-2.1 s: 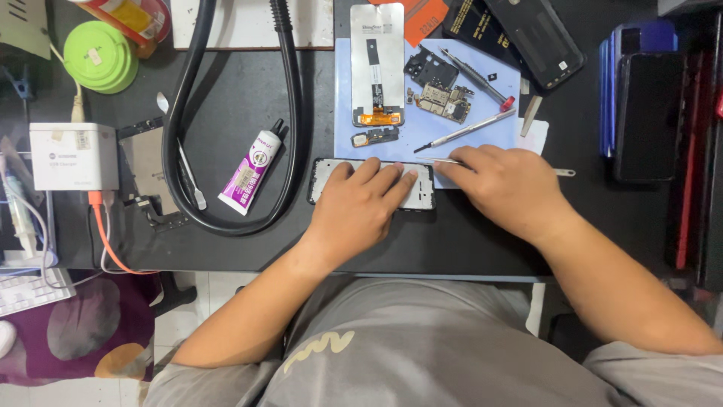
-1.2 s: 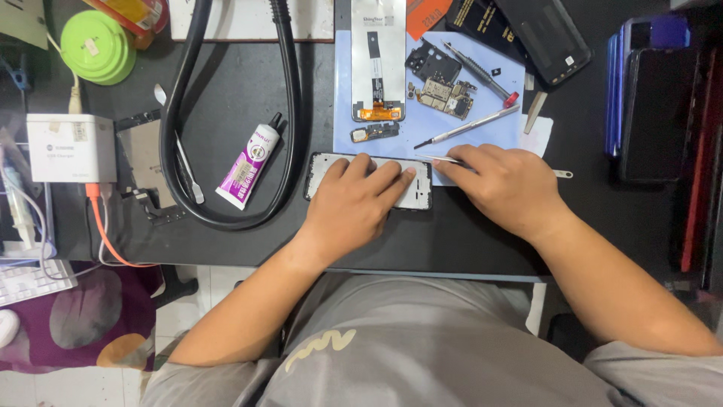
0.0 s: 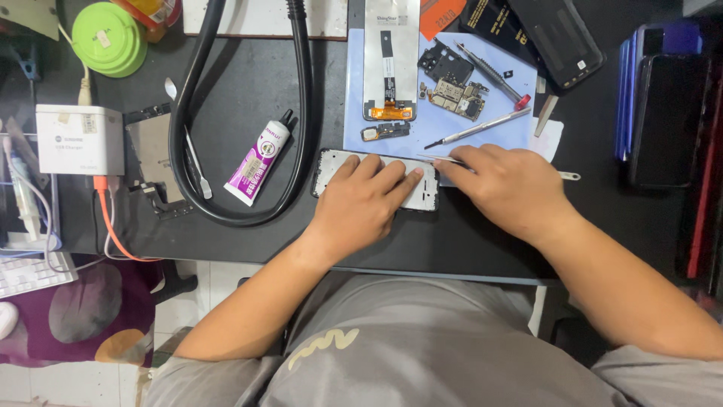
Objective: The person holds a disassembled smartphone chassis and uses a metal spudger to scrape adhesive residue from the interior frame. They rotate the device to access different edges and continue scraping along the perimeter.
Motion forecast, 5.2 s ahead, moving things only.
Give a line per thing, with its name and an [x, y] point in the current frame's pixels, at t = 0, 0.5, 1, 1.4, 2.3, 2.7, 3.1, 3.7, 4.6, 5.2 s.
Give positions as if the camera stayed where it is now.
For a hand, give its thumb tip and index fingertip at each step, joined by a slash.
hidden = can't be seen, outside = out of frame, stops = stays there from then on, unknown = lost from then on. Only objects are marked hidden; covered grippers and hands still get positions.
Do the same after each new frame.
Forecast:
metal tweezers (scraping tool): [504, 167] [501, 169] [512, 175] [513, 177] [513, 176] [511, 175] [514, 173] [489, 170] [466, 172] [499, 173]
right hand: [465, 178]/[442, 161] [464, 180]/[440, 162] [478, 184]/[454, 164] [480, 184]/[458, 164] [479, 185]/[459, 167] [477, 186]/[457, 168] [480, 182]/[459, 168] [441, 178]/[440, 156] [434, 171]/[438, 156] [462, 170]/[477, 144]

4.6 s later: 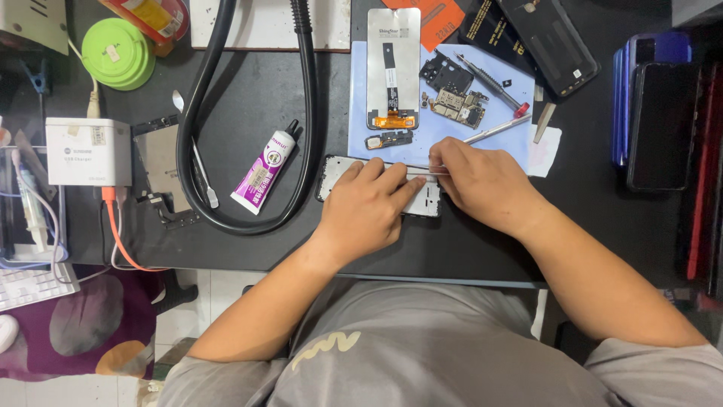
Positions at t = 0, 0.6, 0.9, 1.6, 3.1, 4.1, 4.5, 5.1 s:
metal tweezers (scraping tool): [469, 174] [500, 174] [514, 179] [515, 176] [515, 190] [510, 193] [511, 193] [507, 180]
right hand: [437, 173]/[442, 159] [464, 172]/[479, 147] [481, 191]/[453, 173] [478, 187]/[460, 173] [480, 199]/[461, 175] [474, 197]/[455, 169] [473, 201]/[456, 173] [473, 189]/[444, 170]

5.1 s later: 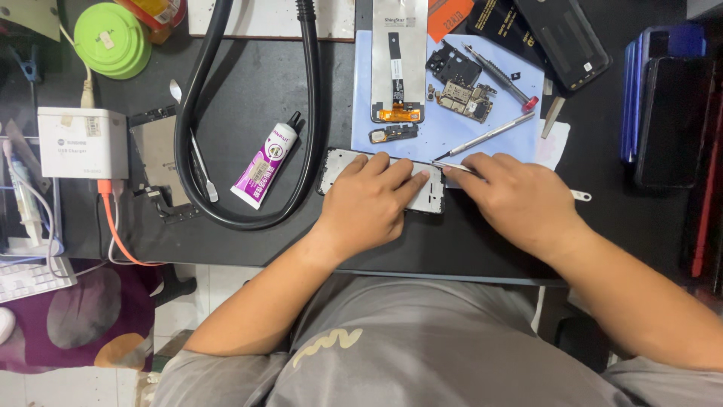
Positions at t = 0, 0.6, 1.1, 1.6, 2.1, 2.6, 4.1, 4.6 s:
metal tweezers (scraping tool): [513, 180] [511, 177] [512, 178] [509, 178] [497, 176] [509, 178] [483, 176] [487, 173]
right hand: [477, 189]/[448, 169] [473, 184]/[450, 170] [477, 186]/[452, 168] [473, 190]/[447, 169] [461, 188]/[441, 170] [470, 185]/[447, 169] [444, 183]/[432, 169] [444, 183]/[438, 173]

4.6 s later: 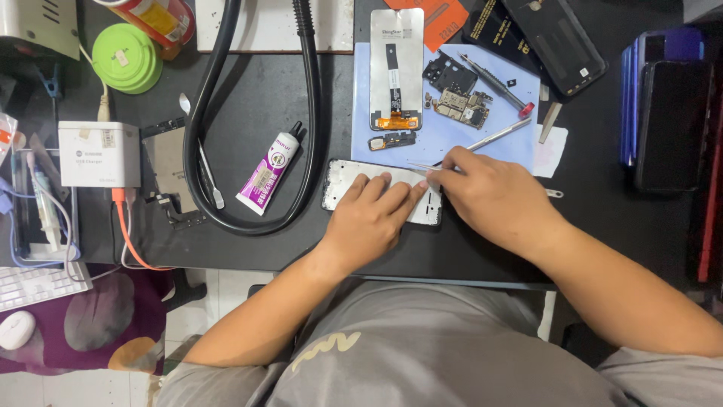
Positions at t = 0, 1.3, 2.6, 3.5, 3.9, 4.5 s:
smartphone chassis with grey inner plate: [382, 192] [385, 194] [383, 191] [382, 188] [410, 166] [433, 103]
metal tweezers (scraping tool): [486, 180] [453, 162] [455, 171] [523, 181] [504, 161] [493, 124]
left hand: [399, 212]/[422, 181] [403, 220]/[423, 184] [401, 211]/[422, 181] [399, 208]/[426, 183] [434, 193]/[464, 188] [396, 139]/[382, 61]
right hand: [443, 190]/[437, 180] [404, 171]/[412, 145] [427, 182]/[414, 161] [486, 180]/[516, 160] [479, 172]/[469, 150] [467, 122]/[460, 115]

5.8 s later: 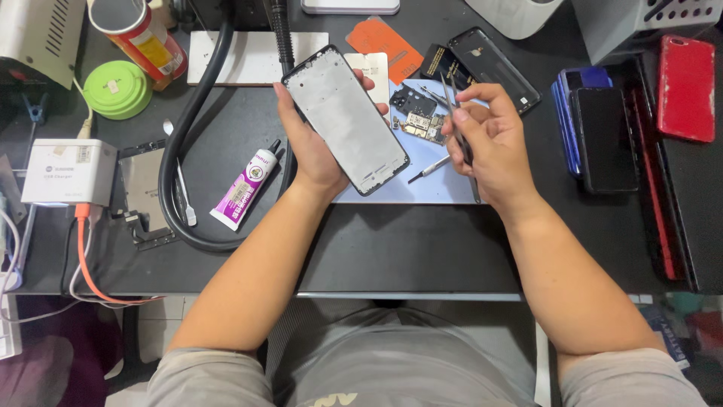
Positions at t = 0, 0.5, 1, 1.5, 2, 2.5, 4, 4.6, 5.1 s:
smartphone chassis with grey inner plate: [345, 120] [359, 130] [359, 132] [375, 141] [367, 137] [362, 135] [343, 125] stops
metal tweezers (scraping tool): [462, 138] [446, 156] [439, 149] [438, 141] [441, 140] [442, 141] [430, 164] stops
left hand: [273, 85]/[355, 73] [295, 98]/[365, 85] [297, 106]/[366, 90] [324, 111]/[387, 103] [308, 109]/[378, 99] [300, 106]/[370, 94] [281, 115]/[348, 88] stops
right hand: [458, 113]/[459, 98] [414, 148]/[405, 128] [407, 147]/[407, 117] [410, 141]/[419, 104] [408, 147]/[425, 106] [410, 140]/[423, 102] [404, 155]/[390, 138] stops

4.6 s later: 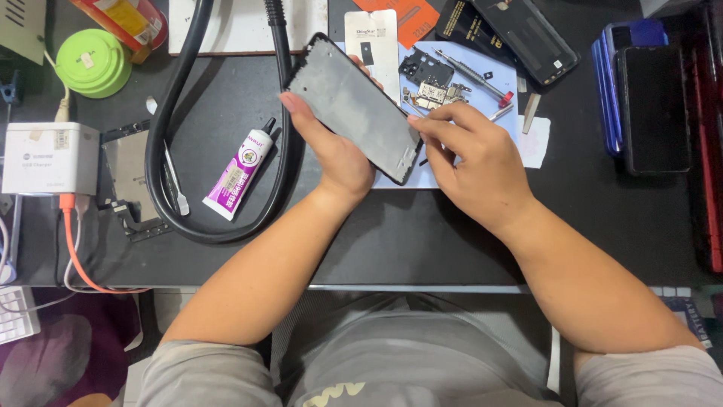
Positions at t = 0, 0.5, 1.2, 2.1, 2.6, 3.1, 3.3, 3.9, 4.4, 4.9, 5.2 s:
smartphone chassis with grey inner plate: [355, 109] [351, 106] [352, 108] [375, 115] [386, 123] [379, 119] [372, 113] [373, 113] [371, 112] [365, 116] [365, 116]
metal tweezers (scraping tool): [458, 149] [457, 150] [459, 149] [460, 123] [462, 123] [448, 131] [453, 135] [479, 129] [472, 132] [453, 150] [454, 151]
left hand: [280, 99]/[353, 62] [277, 96]/[354, 64] [278, 101]/[349, 63] [310, 97]/[388, 77] [332, 100]/[403, 83] [319, 93]/[390, 77] [306, 86]/[378, 67] [295, 83]/[388, 76] [294, 90]/[383, 74] [299, 110]/[363, 75] [300, 110]/[364, 75]
right hand: [428, 139]/[413, 124] [429, 139]/[416, 121] [429, 139]/[417, 125] [424, 125]/[453, 80] [426, 126]/[456, 85] [428, 130]/[450, 109] [434, 131]/[455, 112] [439, 126]/[484, 98] [449, 121]/[459, 88] [423, 135]/[405, 114] [424, 135]/[408, 113]

